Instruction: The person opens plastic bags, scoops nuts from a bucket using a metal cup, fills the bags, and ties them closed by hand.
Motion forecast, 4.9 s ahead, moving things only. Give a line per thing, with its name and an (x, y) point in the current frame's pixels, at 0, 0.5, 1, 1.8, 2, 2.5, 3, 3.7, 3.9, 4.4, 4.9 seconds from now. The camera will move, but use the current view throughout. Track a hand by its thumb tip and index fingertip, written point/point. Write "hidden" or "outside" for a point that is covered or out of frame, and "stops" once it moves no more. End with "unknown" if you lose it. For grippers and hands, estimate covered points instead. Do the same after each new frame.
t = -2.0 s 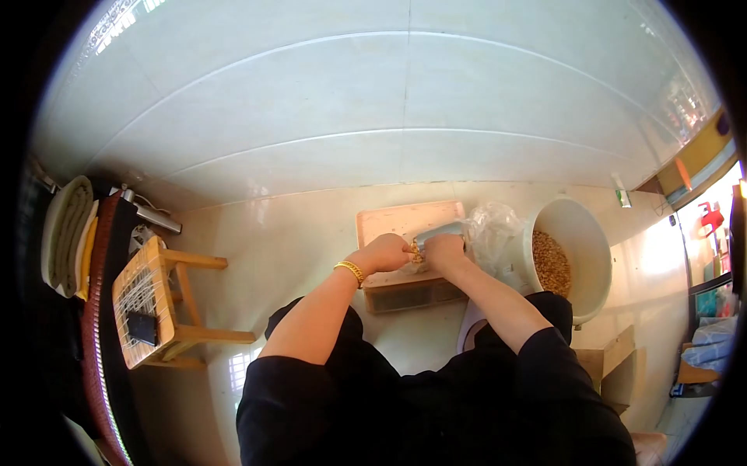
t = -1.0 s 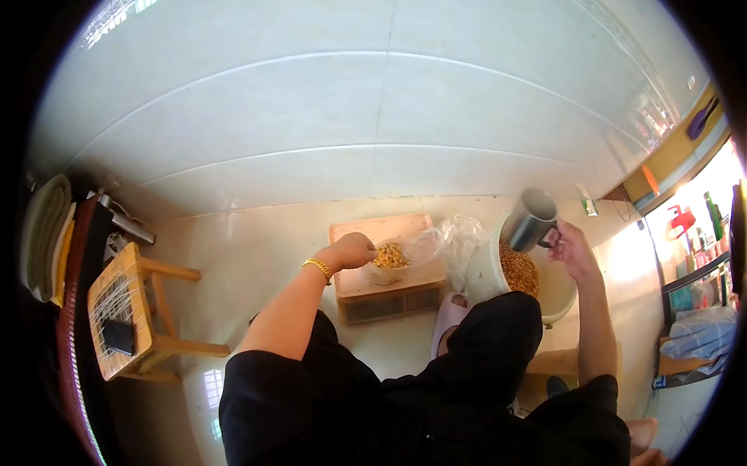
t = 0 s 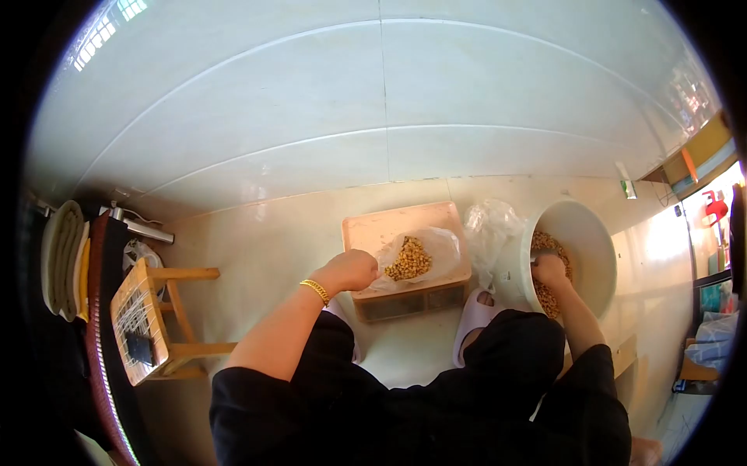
metal cup with black handle: (542, 256) (562, 273) (535, 225) (423, 261) (434, 253) (443, 257) (439, 257) (441, 256) (440, 254) stops
clear plastic bag of nuts: (414, 257) (416, 261) (415, 261) (405, 274) (402, 271) (405, 268) (396, 264) (393, 267) (390, 268) stops
left hand: (378, 274)/(371, 274) (385, 279)/(378, 277) (386, 274)/(376, 274) (378, 288)/(378, 285) (381, 294)/(378, 292) (384, 277)/(395, 270) (374, 272)/(385, 267) (382, 277)/(390, 269) (379, 281)/(385, 272) (392, 282)/(398, 276) (390, 281)/(394, 272)
right hand: (534, 269)/(539, 269) (582, 274)/(578, 285) (569, 238)/(563, 255) (442, 254)/(445, 265) (445, 252)/(447, 261) (450, 254)/(454, 262) (445, 259)/(452, 265) (430, 272)/(439, 268) stops

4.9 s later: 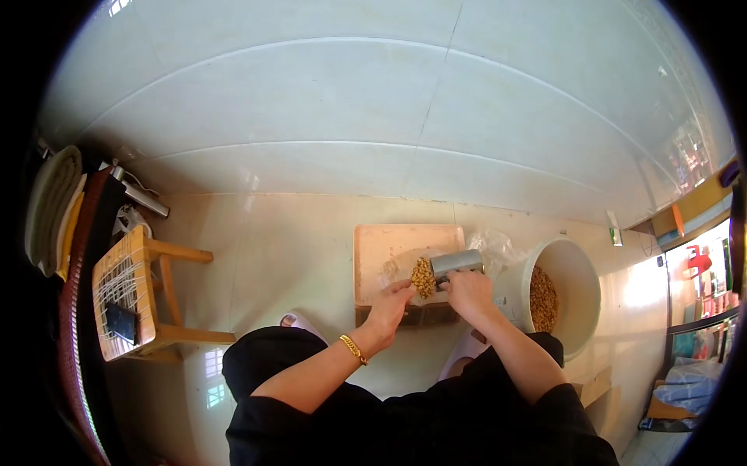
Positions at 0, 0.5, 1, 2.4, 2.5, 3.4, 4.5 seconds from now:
metal cup with black handle: (456, 267) (461, 259) (458, 259) (436, 269) (440, 271) (464, 261) (459, 267)

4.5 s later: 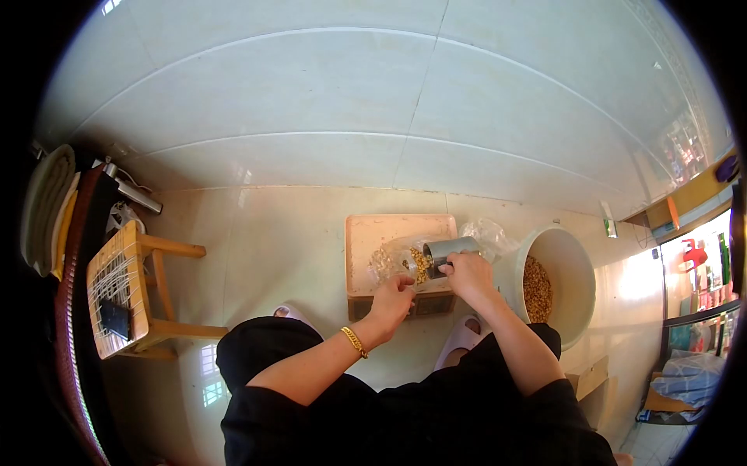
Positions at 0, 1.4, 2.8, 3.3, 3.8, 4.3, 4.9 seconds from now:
metal cup with black handle: (451, 255) (545, 266) (534, 304) stops
clear plastic bag of nuts: (400, 261) (413, 264) (408, 264) (405, 263) (406, 264) (419, 258) (420, 258)
left hand: (413, 290)/(414, 282) (414, 293)/(409, 277) (433, 294)/(424, 274) (426, 303)/(421, 302) (410, 275)/(409, 275) (404, 246)/(403, 247) (412, 253)/(408, 250)
right hand: (444, 268)/(451, 266) (562, 272)/(560, 273) (439, 277)/(446, 253) (425, 281)/(423, 271) (457, 285)/(458, 277) (468, 250)/(471, 238) (431, 235)/(443, 240)

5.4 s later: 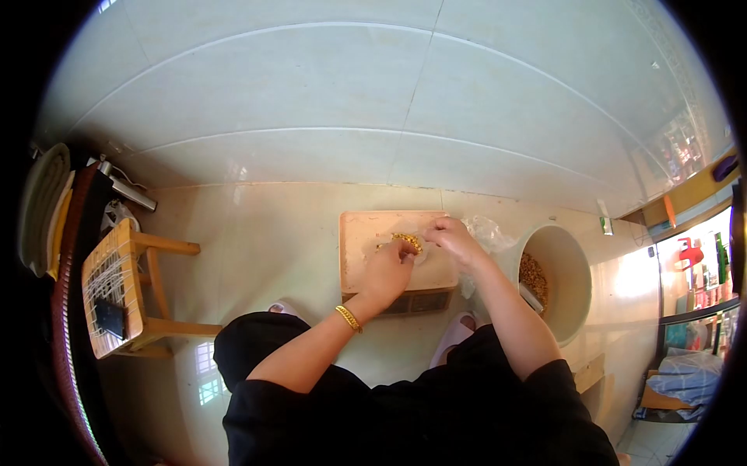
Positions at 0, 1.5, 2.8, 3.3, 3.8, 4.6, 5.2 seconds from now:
clear plastic bag of nuts: (407, 247) (403, 263) (399, 266) (386, 253) (405, 268) (396, 271) (392, 266)
left hand: (410, 253)/(409, 250) (397, 259)/(399, 245) (393, 265)/(392, 256) (404, 249)/(402, 252) (407, 249)/(404, 259) (401, 239)/(403, 254) (392, 249)/(393, 255)
right hand: (423, 230)/(426, 235) (402, 260)/(401, 260) (399, 254)/(403, 256) (417, 248)/(416, 240) (419, 254)/(417, 244) (414, 250)/(413, 241) (407, 258)/(405, 253)

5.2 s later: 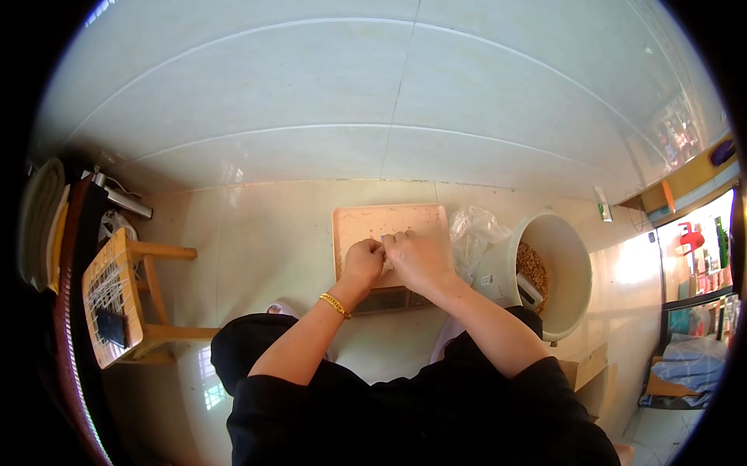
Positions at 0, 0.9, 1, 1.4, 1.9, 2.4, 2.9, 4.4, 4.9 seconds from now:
left hand: (384, 244)/(385, 251) (382, 248)/(385, 244) (382, 249)/(385, 244) (387, 247)/(387, 245) (383, 248)/(382, 245) (381, 252)/(387, 251) (383, 255)/(384, 253) (377, 237)/(382, 243) (342, 235)/(342, 227)
right hand: (399, 254)/(396, 248) (408, 257)/(400, 246) (408, 258)/(400, 245) (401, 253)/(396, 244) (396, 252)/(393, 250) (392, 252)/(392, 251) (389, 254)/(385, 249) (390, 250)/(391, 249) (414, 257)/(413, 254)

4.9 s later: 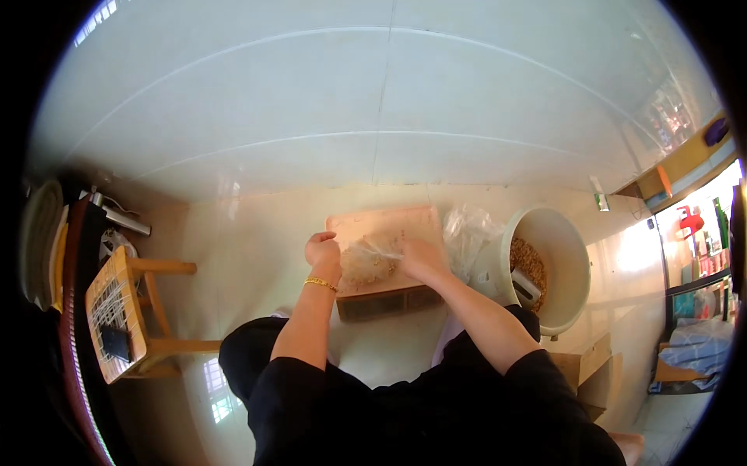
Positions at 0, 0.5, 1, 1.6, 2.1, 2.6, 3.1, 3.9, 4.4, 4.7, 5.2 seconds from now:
left hand: (335, 242)/(335, 234) (366, 241)/(363, 238) (372, 253)/(374, 258) (331, 232)/(340, 237) (398, 234)/(395, 238) (368, 261)/(370, 254) (390, 241)/(388, 250) (371, 252)/(370, 251) (376, 262)/(377, 258) stops
right hand: (406, 260)/(405, 257) (408, 268)/(405, 260) (387, 268)/(380, 272) (406, 269)/(404, 280) (387, 243)/(381, 246) (393, 242)/(386, 250) (380, 260)/(382, 259) (385, 246)/(379, 253) (380, 257)/(379, 257) (382, 258)/(381, 251) (385, 261)/(383, 252)

